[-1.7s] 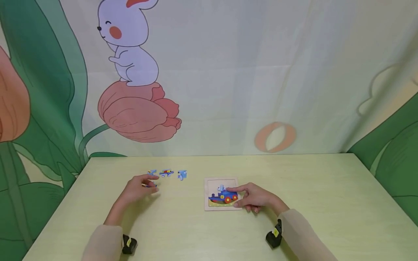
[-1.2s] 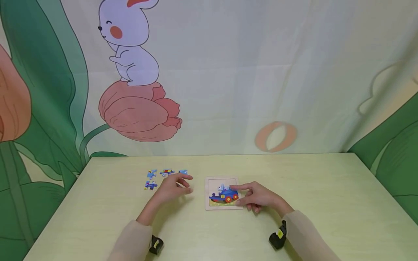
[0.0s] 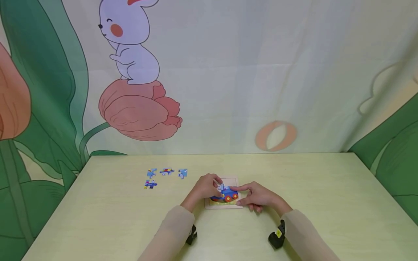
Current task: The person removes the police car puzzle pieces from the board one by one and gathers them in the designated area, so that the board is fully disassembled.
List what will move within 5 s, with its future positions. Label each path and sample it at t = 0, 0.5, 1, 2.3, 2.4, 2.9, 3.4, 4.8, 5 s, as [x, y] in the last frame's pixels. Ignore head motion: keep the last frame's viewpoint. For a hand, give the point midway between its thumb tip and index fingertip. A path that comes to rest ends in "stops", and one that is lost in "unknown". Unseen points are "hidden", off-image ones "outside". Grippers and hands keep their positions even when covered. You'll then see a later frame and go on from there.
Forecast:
blue and white puzzle piece with yellow tab: [222, 189] [222, 190] [222, 188] [196, 180] [191, 180] [174, 183] [167, 186] stops
left hand: [221, 185] [222, 185] [223, 185] [197, 175] [193, 174] [177, 177] [170, 180] stops

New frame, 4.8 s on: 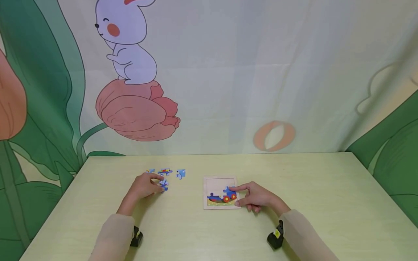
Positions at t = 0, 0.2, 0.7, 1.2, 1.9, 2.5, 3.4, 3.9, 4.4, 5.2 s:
light and dark blue puzzle piece: [230, 191] [230, 191] [230, 191] [230, 191] [230, 191] [231, 190] [231, 189] [231, 189] [227, 186] [193, 183]
left hand: [168, 180] [167, 180] [173, 178] [198, 179] [227, 185] [228, 186] [229, 186] [228, 185] [225, 182] [193, 180]

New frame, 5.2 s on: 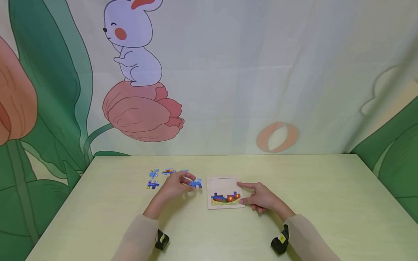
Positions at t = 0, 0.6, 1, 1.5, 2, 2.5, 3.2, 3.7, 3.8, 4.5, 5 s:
light and dark blue puzzle piece: [196, 183] [184, 186] stops
left hand: [197, 180] [186, 181] [185, 180] [185, 179] [185, 180] [189, 182] [210, 191] [215, 193] stops

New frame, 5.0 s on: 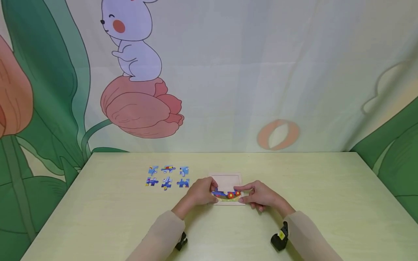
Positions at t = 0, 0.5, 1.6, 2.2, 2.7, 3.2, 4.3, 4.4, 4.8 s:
blue and yellow corner puzzle piece: [217, 195] [217, 195] [217, 195] [217, 195] [216, 194] [191, 192] [147, 197] stops
left hand: [218, 189] [217, 190] [217, 190] [217, 190] [215, 186] [193, 184] [151, 188] stops

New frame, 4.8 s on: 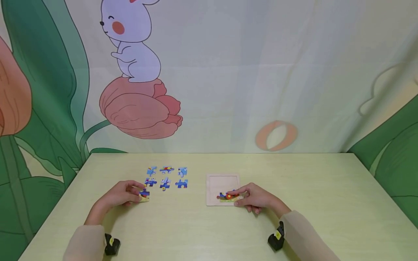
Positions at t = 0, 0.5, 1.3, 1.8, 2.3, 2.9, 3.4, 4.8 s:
red, blue and yellow edge puzzle piece: [225, 197] [225, 197] [225, 197] [225, 197] [225, 196] [225, 197] [226, 196] [196, 192]
left hand: [149, 189] [149, 189] [177, 188] [209, 186] [223, 190] [223, 192] [224, 193] [194, 185]

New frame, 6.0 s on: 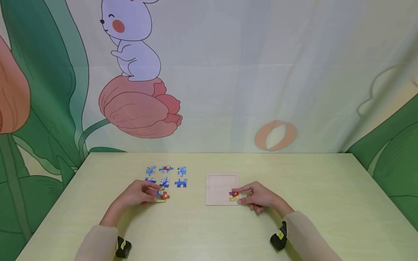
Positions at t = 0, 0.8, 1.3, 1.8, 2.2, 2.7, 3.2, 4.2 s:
left hand: [163, 189] [164, 191] [169, 189] [197, 189] [220, 190] [232, 190] [232, 190] [229, 189]

